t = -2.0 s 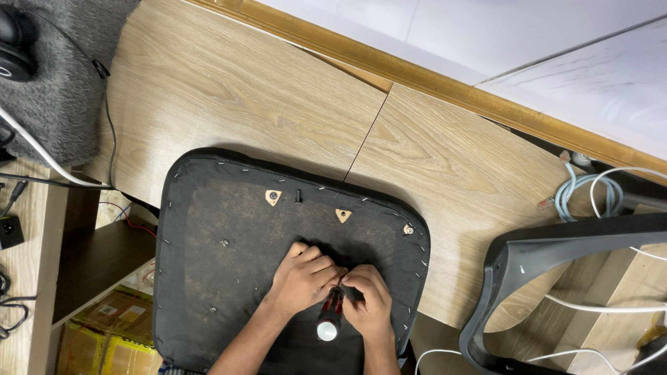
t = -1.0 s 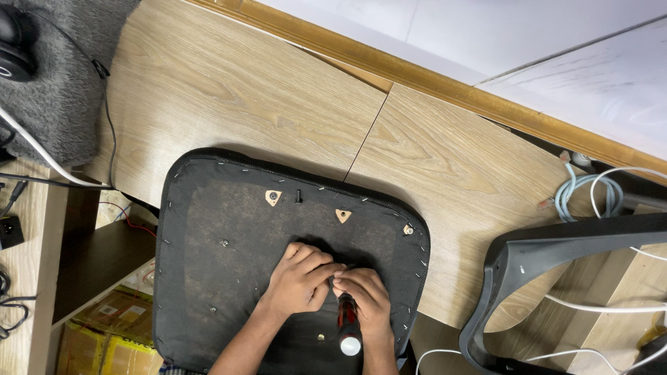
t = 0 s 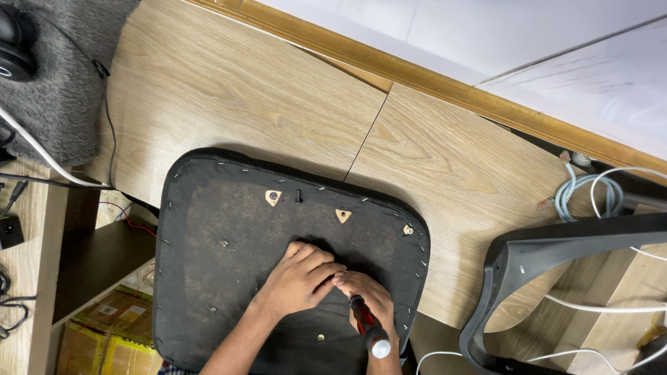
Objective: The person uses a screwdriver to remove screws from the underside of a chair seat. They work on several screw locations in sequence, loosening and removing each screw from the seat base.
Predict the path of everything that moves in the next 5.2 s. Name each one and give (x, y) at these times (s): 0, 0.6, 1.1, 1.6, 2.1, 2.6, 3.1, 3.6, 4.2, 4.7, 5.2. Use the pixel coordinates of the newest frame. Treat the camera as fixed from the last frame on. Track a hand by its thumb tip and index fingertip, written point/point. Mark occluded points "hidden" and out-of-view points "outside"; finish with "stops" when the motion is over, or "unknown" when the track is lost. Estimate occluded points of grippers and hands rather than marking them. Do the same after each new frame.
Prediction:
red and black screwdriver: (363, 315) (411, 301) (396, 305) (398, 305) (397, 306) (400, 301) (384, 313) (357, 326) (343, 323) (335, 327) (330, 332)
left hand: (338, 280)/(340, 271) (340, 282)/(341, 270) (341, 277)/(336, 270) (344, 276)/(340, 267) (349, 270)/(338, 271) (341, 282)/(341, 267) (339, 279)/(338, 269) stops
right hand: (343, 286)/(338, 283) (368, 286)/(367, 279) (360, 283)/(359, 277) (362, 283)/(362, 278) (363, 284)/(362, 278) (363, 284)/(365, 278) (350, 288)/(350, 283) (343, 292)/(340, 284) (338, 288)/(332, 280) (333, 288)/(340, 289) (336, 291)/(330, 286)

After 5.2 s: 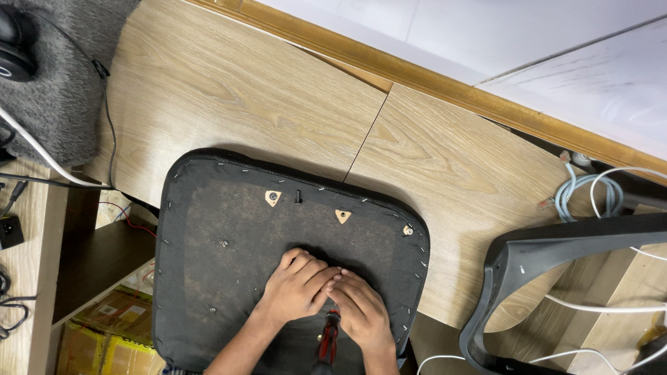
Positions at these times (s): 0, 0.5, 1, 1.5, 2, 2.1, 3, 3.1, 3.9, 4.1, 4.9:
red and black screwdriver: (330, 333) (310, 319) (329, 318) (325, 307) (346, 311) (352, 311) (331, 259) (331, 259) (331, 256) (331, 256) (333, 263)
right hand: (336, 292)/(330, 287) (330, 285)/(336, 285) (341, 284)/(334, 280) (337, 281)/(337, 278) (343, 285)/(343, 280) (344, 291)/(351, 282) (362, 277)/(361, 271) (362, 280)/(360, 276) (337, 280)/(347, 273) (338, 277)/(344, 272) (350, 267)/(356, 261)

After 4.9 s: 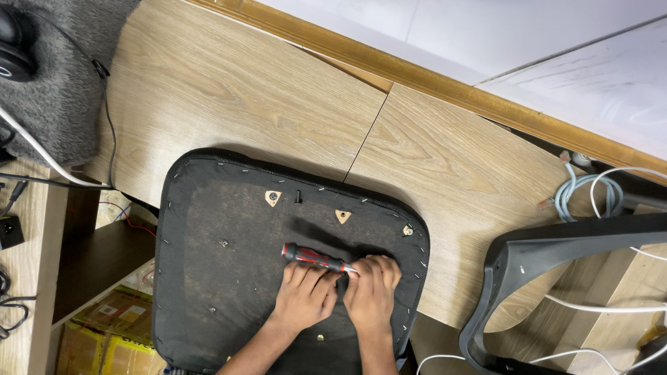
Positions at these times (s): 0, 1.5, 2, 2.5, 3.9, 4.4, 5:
red and black screwdriver: (333, 264) (360, 323) (357, 337) (348, 345) (358, 343) (356, 345) (363, 328)
right hand: (350, 268)/(356, 262) (341, 328)/(365, 305) (328, 347)/(341, 332) (325, 374)/(339, 358) (345, 349)/(354, 330) (336, 334)/(349, 334) (340, 311)/(350, 298)

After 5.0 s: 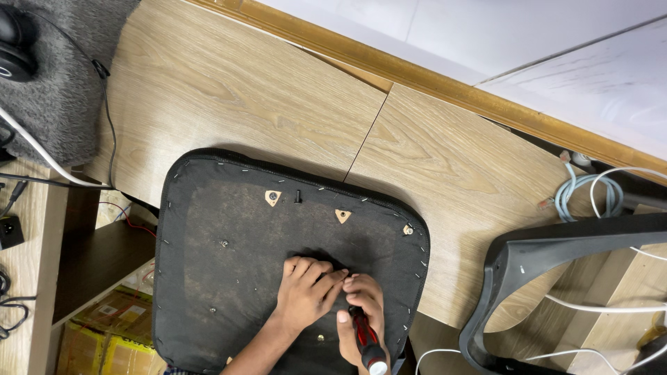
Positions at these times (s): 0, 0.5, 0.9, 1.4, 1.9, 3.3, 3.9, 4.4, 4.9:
red and black screwdriver: (363, 327) (356, 331) (350, 328) (356, 318) (346, 326) (358, 324) (369, 317) (354, 329) (358, 323)
right hand: (340, 310)/(350, 297) (336, 293)/(349, 292) (340, 293)/(341, 289) (335, 289)/(347, 284) (342, 289)/(337, 287) (336, 289)/(342, 285) (345, 287)/(345, 281) (335, 293)/(349, 293) (324, 322)/(358, 302)

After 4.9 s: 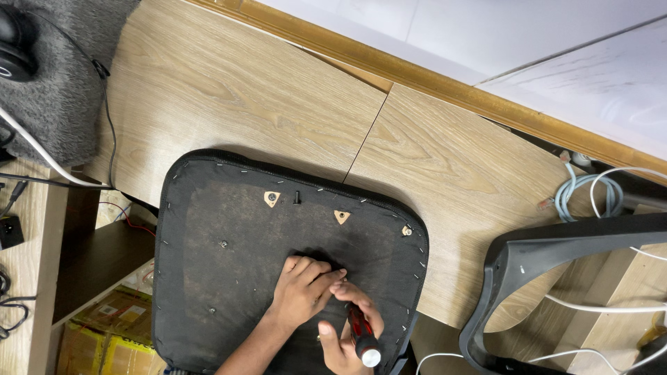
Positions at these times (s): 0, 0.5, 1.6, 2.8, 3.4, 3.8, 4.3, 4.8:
red and black screwdriver: (359, 323) (339, 334) (333, 339) (334, 327) (332, 329) (332, 327) (334, 326) (339, 330)
left hand: (338, 281)/(341, 272) (344, 283)/(345, 272) (343, 280)/(344, 273) (332, 329)/(346, 310) (335, 346)/(337, 320) (347, 340)/(338, 321) (341, 348)/(330, 326) (353, 349)/(339, 329)
right hand: (324, 322)/(358, 302) (311, 330)/(332, 328) (317, 362)/(319, 347) (326, 347)/(336, 287) (323, 355)/(362, 280) (326, 357)/(356, 293) (332, 353)/(366, 282) (344, 348)/(374, 283)

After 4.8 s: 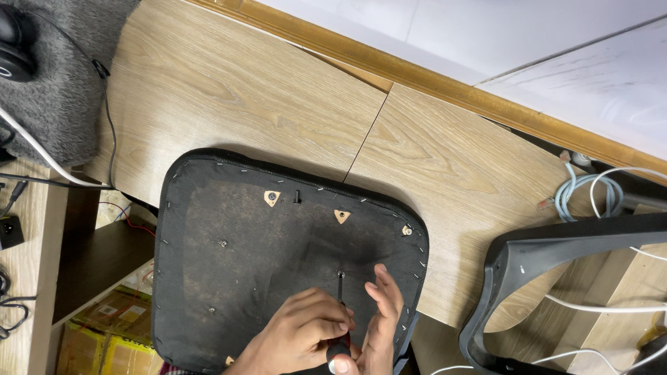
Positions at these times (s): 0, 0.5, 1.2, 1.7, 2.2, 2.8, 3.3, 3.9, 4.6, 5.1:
red and black screwdriver: (340, 328) (347, 331) (344, 333) (315, 312) (351, 290) (335, 254) (335, 254) (336, 253) (340, 250) (342, 248)
left hand: (353, 348)/(340, 328) (340, 344)/(353, 329) (353, 342)/(357, 328) (350, 330)/(327, 305) (339, 323)/(339, 282) (336, 283)/(336, 267) (343, 274)/(335, 274) (341, 279)/(336, 273) (339, 270)/(332, 274) (342, 274)/(337, 271)
right hand: (344, 347)/(374, 282) (356, 349)/(381, 289) (355, 347)/(378, 291) (340, 298)/(347, 279) (348, 282)/(352, 276) (363, 270)/(366, 262) (362, 272)/(365, 263) (362, 271)/(365, 264) (366, 269)/(368, 262) (368, 270)/(371, 262)

